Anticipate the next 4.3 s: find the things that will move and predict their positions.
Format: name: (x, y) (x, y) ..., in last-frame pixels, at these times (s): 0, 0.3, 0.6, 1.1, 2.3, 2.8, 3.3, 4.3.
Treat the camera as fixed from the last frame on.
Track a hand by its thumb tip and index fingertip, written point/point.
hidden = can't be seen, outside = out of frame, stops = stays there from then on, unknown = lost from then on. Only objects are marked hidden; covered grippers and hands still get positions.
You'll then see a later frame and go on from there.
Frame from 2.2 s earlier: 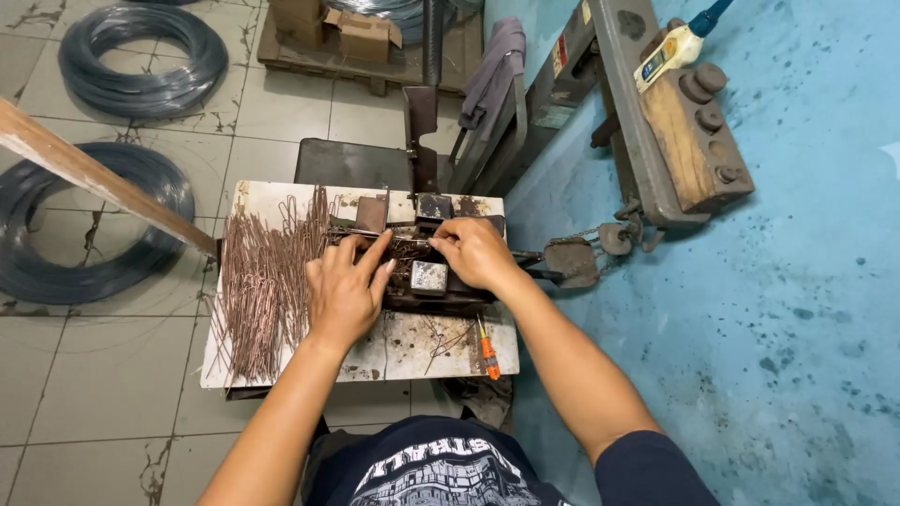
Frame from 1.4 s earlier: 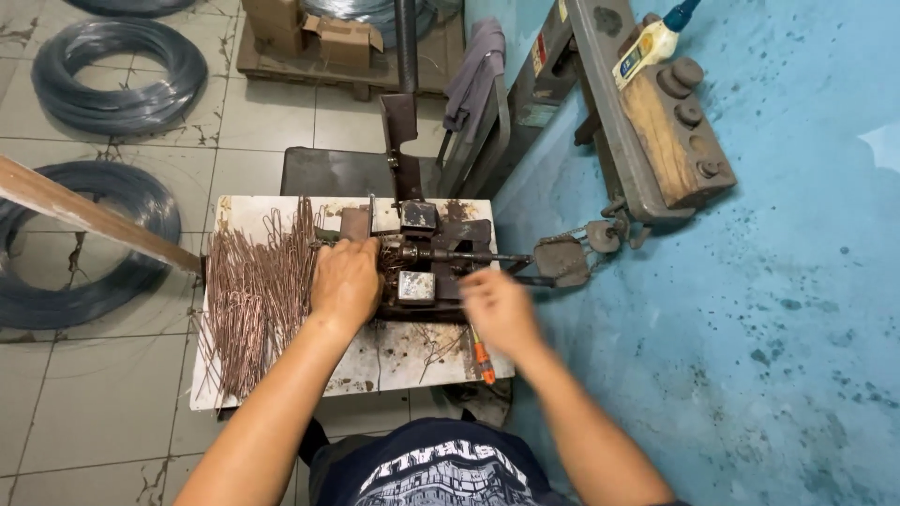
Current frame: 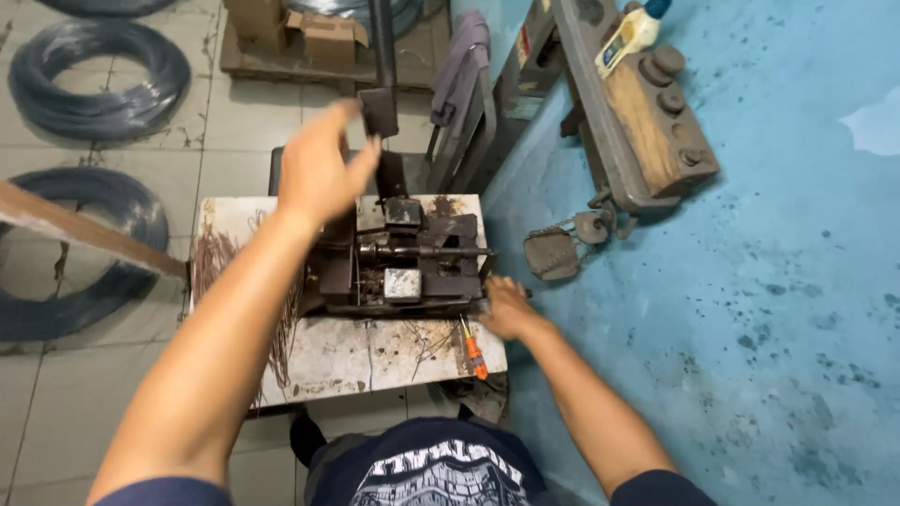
metal clamp lever with black handle: (382, 91) (385, 69) (414, 229) (410, 282) (414, 278) stops
metal crank handle: (487, 271) (488, 270) (487, 282) (514, 239) (505, 204) (500, 299) (493, 210) (496, 241)
left hand: (381, 142)/(362, 105) (414, 16)/outside (457, 215)/(432, 224) (454, 381)/(431, 367) (439, 372)/(431, 374) stops
right hand: (478, 321)/(487, 284) (484, 319)/(486, 285) (482, 331)/(488, 300) (557, 236)/(559, 214) (526, 166)/(521, 150) (508, 363)/(509, 335) (495, 175)/(495, 167) (495, 231)/(500, 235)

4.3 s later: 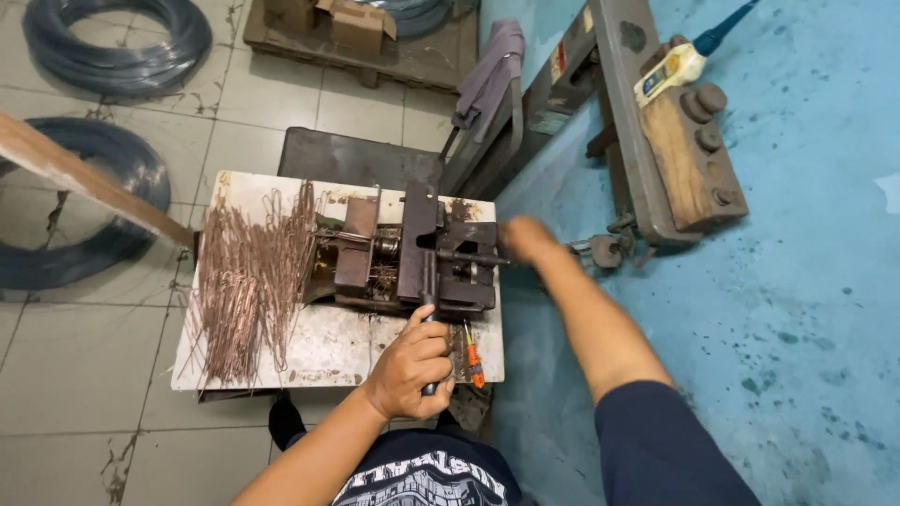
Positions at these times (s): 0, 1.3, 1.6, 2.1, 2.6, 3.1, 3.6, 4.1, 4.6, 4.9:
oil bottle with blue nozzle: (678, 66) (678, 66) (678, 66) (686, 62) (679, 55) (641, 34) (472, 197) (456, 219) stops
metal clamp lever with black handle: (429, 277) (423, 275) (425, 255) (432, 280) (432, 280) (432, 280) (432, 280) (429, 291) stops
metal crank handle: (506, 253) (498, 281) (499, 296) (504, 277) stops
left hand: (448, 379)/(440, 378) (461, 381)/(448, 374) (522, 325)/(495, 324) (666, 82)/(674, 53) (675, 80)/(681, 53) (601, 94)/(614, 63) (379, 236)/(385, 220) (440, 404)/(435, 364) (443, 410)/(446, 366) (441, 409)/(446, 376)
right hand: (508, 243)/(513, 247) (490, 314)/(496, 309) (500, 352)/(499, 327) (695, 86)/(724, 83) (686, 55)/(706, 64) (649, 38)/(677, 30) (482, 225)/(477, 191) (478, 238)/(465, 212) (474, 240)/(461, 213) (473, 236)/(457, 210)

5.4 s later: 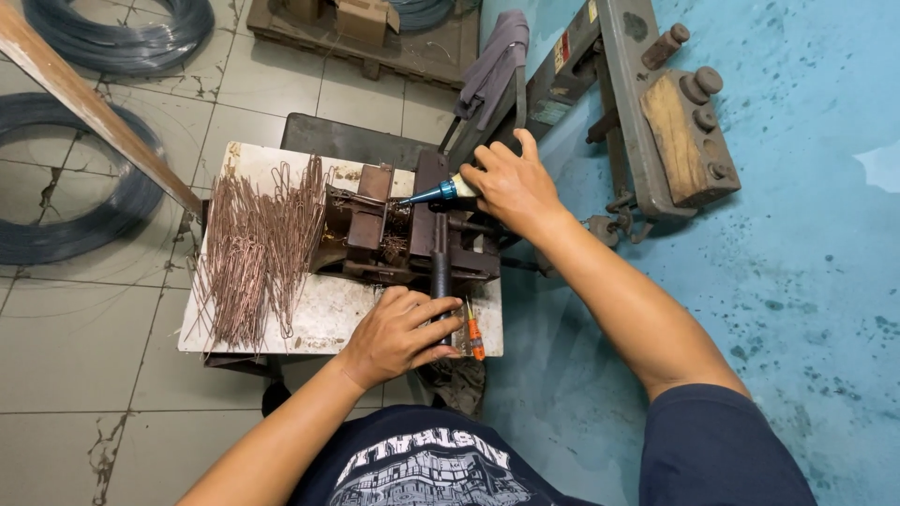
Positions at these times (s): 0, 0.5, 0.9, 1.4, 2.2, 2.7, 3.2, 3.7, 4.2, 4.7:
oil bottle with blue nozzle: (461, 187) (461, 188) (504, 166) (666, 71) (688, 37) (688, 41) (678, 49) stops
metal clamp lever with black handle: (440, 254) (439, 254) (441, 251) (447, 241) (446, 248) (446, 248) (446, 248) (451, 220) (474, 91) (461, 62)
metal crank handle: (508, 257) (508, 257) (508, 257) (508, 257) (508, 257) (508, 257) (512, 242) (509, 278) (521, 248) (522, 255)
left hand: (457, 350)/(462, 319) (457, 348)/(463, 318) (463, 344)/(468, 315) (502, 293)/(503, 276) (605, 102)/(619, 87) (496, 135)/(508, 128) (404, 276)/(429, 234) (452, 281)/(475, 252) (490, 94)/(481, 85) (478, 66)/(465, 46)
right hand: (484, 199)/(471, 171) (484, 200)/(471, 172) (496, 187)/(498, 155) (650, 74)/(666, 74) (673, 38)/(704, 38) (678, 45)/(719, 39) (511, 263)/(509, 222) (511, 241)/(511, 234) (530, 243)/(527, 231) (513, 256)/(524, 272)

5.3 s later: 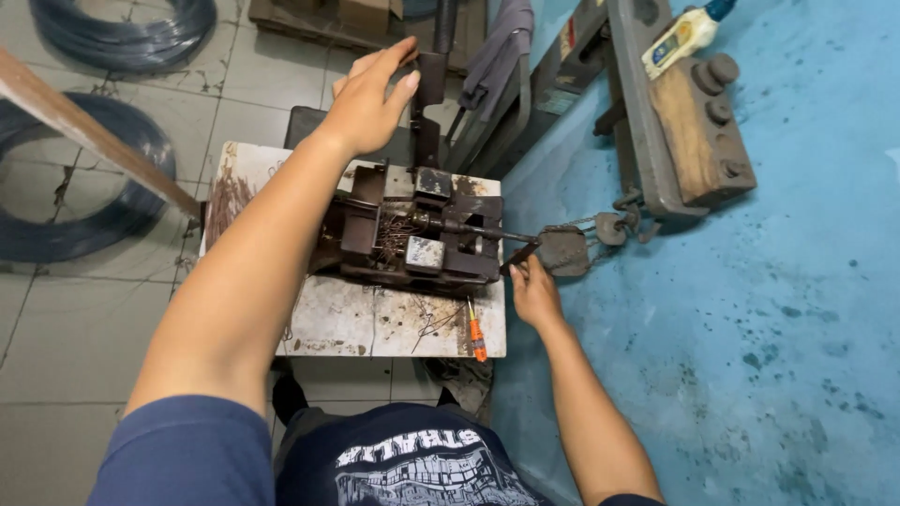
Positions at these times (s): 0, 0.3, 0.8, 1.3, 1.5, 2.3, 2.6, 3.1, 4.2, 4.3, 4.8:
looped copper wire: (354, 203) (354, 203) (354, 203) (354, 203) (352, 204) (361, 208) (376, 206) (366, 200) stops
short copper wire piece: hidden hidden hidden (430, 328) (416, 326) (401, 223) (430, 217) (420, 212) hidden hidden hidden
left hand: (411, 77)/(413, 41) (293, 200)/(292, 197) (289, 253)/(290, 243) (320, 231)/(310, 225) (319, 222)/(311, 221) (347, 199)/(333, 191) (354, 194)/(339, 188) (392, 240)/(390, 208) (375, 226)/(388, 211) stops
right hand: (513, 268)/(520, 261) (492, 304)/(503, 286) (458, 330)/(462, 323) (437, 337)/(439, 327) (413, 318)/(409, 303) (426, 246)/(423, 239) (456, 223)/(451, 221) (442, 216)/(441, 222) (549, 272)/(562, 258) (540, 272)/(559, 249) (518, 249)/(527, 268)

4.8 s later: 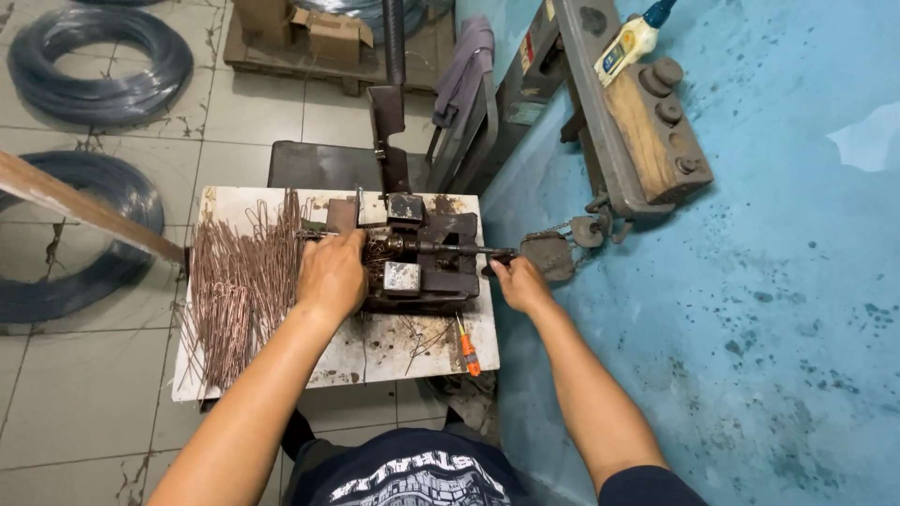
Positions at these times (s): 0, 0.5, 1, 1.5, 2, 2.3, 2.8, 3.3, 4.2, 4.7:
metal clamp lever with black handle: (391, 90) (391, 90) (391, 90) (392, 80) (411, 263) (410, 273) stops
metal crank handle: (499, 260) (487, 229) (484, 275) (482, 273) (491, 294) (523, 266) (491, 251) (523, 245) (507, 208) (492, 294)
left hand: (347, 257)/(363, 242) (348, 268)/(366, 227) (371, 252)/(361, 211) (426, 39)/(411, 28) (450, 359)/(439, 354) (454, 371)/(433, 369) (443, 359)/(428, 366) stops
right hand: (495, 264)/(507, 281) (488, 259)/(487, 212) (474, 339)/(480, 302) (480, 322)/(480, 298) (502, 351)/(493, 329) (563, 294)/(558, 269) (485, 263)/(481, 237) (563, 267)/(568, 254) (544, 192)/(549, 172) (496, 350)/(499, 338)

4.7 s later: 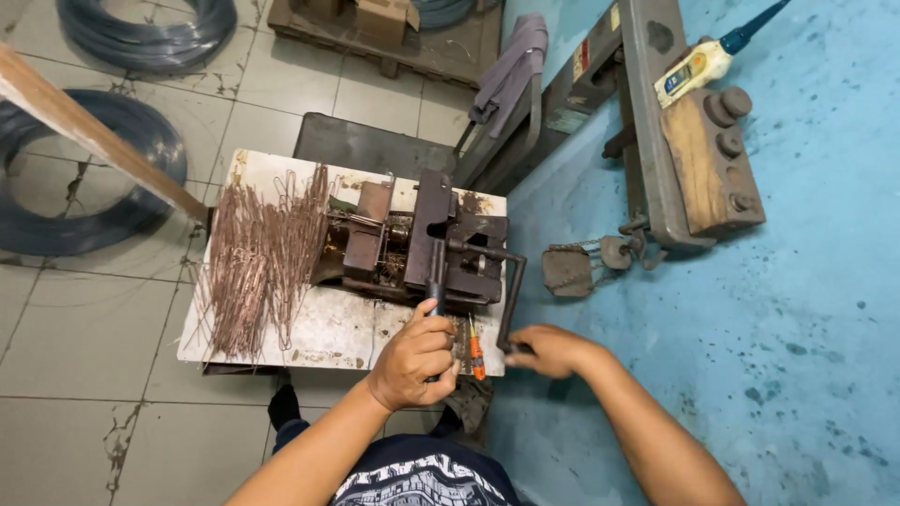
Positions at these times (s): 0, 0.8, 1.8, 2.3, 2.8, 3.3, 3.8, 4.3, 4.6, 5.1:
metal clamp lever with black handle: (437, 268) (436, 270) (445, 274) (444, 269) (452, 243) (479, 161) (461, 99) (451, 92) stops
metal crank handle: (512, 302) (509, 285) (514, 253) (512, 294) (514, 290) (530, 292) (526, 289) stops
left hand: (460, 364)/(445, 368) (462, 363)/(448, 367) (468, 368)/(456, 369) (468, 361)/(454, 362) (490, 323)/(473, 333) (542, 126)/(498, 137) (471, 108)/(459, 80) (432, 141)/(452, 92) (391, 235)/(395, 230) (394, 233)/(404, 213)
right hand: (509, 360)/(513, 348) (500, 333)/(505, 328) (507, 267)/(504, 257) (497, 343)/(508, 335) (492, 319)/(513, 347) (508, 339)/(528, 319) (507, 337)/(528, 311) (508, 335)/(524, 310) stops

